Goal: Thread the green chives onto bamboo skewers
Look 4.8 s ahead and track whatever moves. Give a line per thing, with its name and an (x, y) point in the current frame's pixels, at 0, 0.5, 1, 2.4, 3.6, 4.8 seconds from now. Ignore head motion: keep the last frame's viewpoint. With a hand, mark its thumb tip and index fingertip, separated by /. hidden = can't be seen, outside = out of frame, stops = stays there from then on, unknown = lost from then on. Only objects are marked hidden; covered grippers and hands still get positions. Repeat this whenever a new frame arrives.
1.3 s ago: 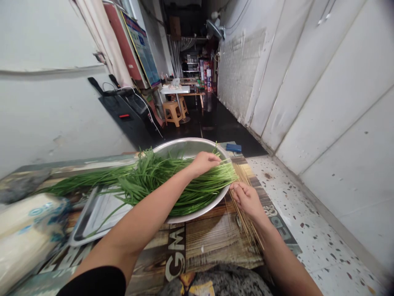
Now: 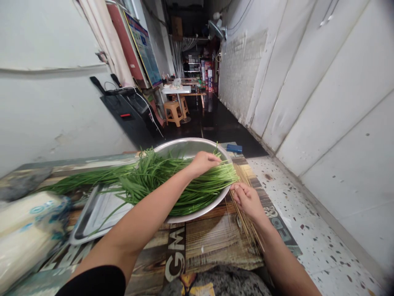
left hand: (220, 164)/(221, 162) (218, 167)/(224, 166) (224, 165)/(227, 166) (213, 170)/(214, 168) (221, 162)/(222, 163) (221, 164)/(223, 163)

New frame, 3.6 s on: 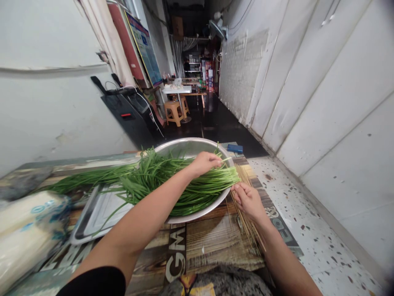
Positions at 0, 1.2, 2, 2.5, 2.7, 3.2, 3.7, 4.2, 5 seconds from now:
left hand: (222, 163)/(223, 164) (222, 164)/(224, 163) (213, 168)/(211, 167) (210, 167)/(213, 167) (212, 166)/(214, 166) (207, 172)/(208, 171) (220, 165)/(220, 163) stops

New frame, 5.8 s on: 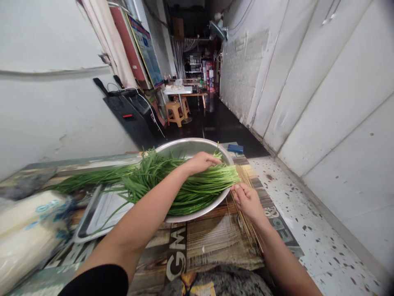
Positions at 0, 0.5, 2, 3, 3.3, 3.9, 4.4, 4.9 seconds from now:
left hand: (214, 164)/(221, 164) (214, 168)/(214, 170) (222, 164)/(222, 162) (220, 167)/(224, 166) (212, 162)/(218, 162) (210, 162)/(212, 164) (221, 161)/(223, 163) (222, 164)/(223, 163)

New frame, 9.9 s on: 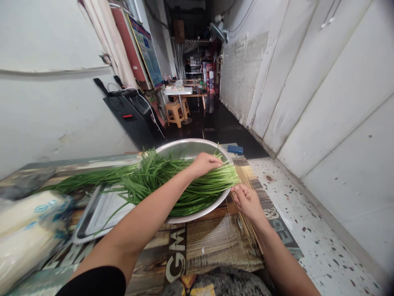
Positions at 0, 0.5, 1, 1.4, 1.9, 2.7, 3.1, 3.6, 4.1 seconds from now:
left hand: (222, 165)/(223, 163) (220, 161)/(222, 162) (223, 162)/(220, 167) (223, 163)/(223, 167) (222, 162)/(218, 170) (221, 169)/(222, 163) (222, 162)/(222, 166) (212, 167)/(212, 166) (217, 159)/(219, 157)
right hand: (235, 186)/(231, 192) (234, 186)/(232, 191) (234, 186)/(231, 191) (236, 190)/(231, 193) (236, 184)/(229, 186) (230, 179)/(229, 187) (231, 178)/(232, 188) (231, 184)/(228, 186) (233, 183)/(228, 187)

